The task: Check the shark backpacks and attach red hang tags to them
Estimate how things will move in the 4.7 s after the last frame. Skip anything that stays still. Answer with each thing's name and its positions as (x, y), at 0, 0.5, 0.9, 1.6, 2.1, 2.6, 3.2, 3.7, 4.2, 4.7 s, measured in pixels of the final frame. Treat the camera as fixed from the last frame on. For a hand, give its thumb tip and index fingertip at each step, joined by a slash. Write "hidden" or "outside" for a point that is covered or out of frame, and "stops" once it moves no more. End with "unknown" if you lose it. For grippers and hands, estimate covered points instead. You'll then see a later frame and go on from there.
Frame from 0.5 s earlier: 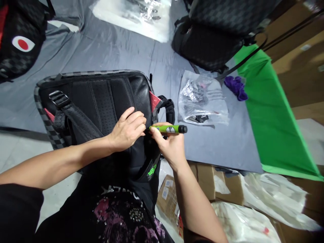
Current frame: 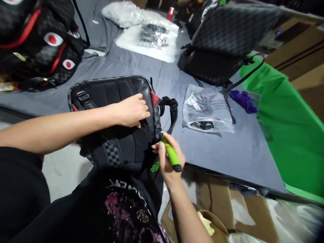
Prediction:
black checkered backpack: (119, 123) (123, 155) (131, 160) (133, 156) (133, 152) (130, 150) (129, 147) (129, 147) (130, 149) (132, 147)
green pen-shaped tool: (172, 155) (176, 174) (149, 154) (148, 149) (157, 137) (151, 134) (152, 134) (153, 133) (157, 131) (146, 129)
left hand: (140, 124)/(139, 119) (142, 158)/(136, 148) (132, 124)/(144, 102) (135, 128)/(148, 98) (137, 124)/(147, 99) (136, 121)/(146, 100) (133, 118)/(146, 101) (142, 126)/(165, 104) (143, 121)/(160, 107) (128, 124)/(143, 93)
right hand: (158, 143)/(160, 133) (160, 163)/(156, 154) (145, 148)/(140, 139) (137, 144)/(139, 133) (145, 134)/(146, 127) (143, 132)/(141, 130) (145, 134)/(143, 131) (147, 133)/(145, 131) (148, 130)/(147, 131) (139, 130)/(137, 126)

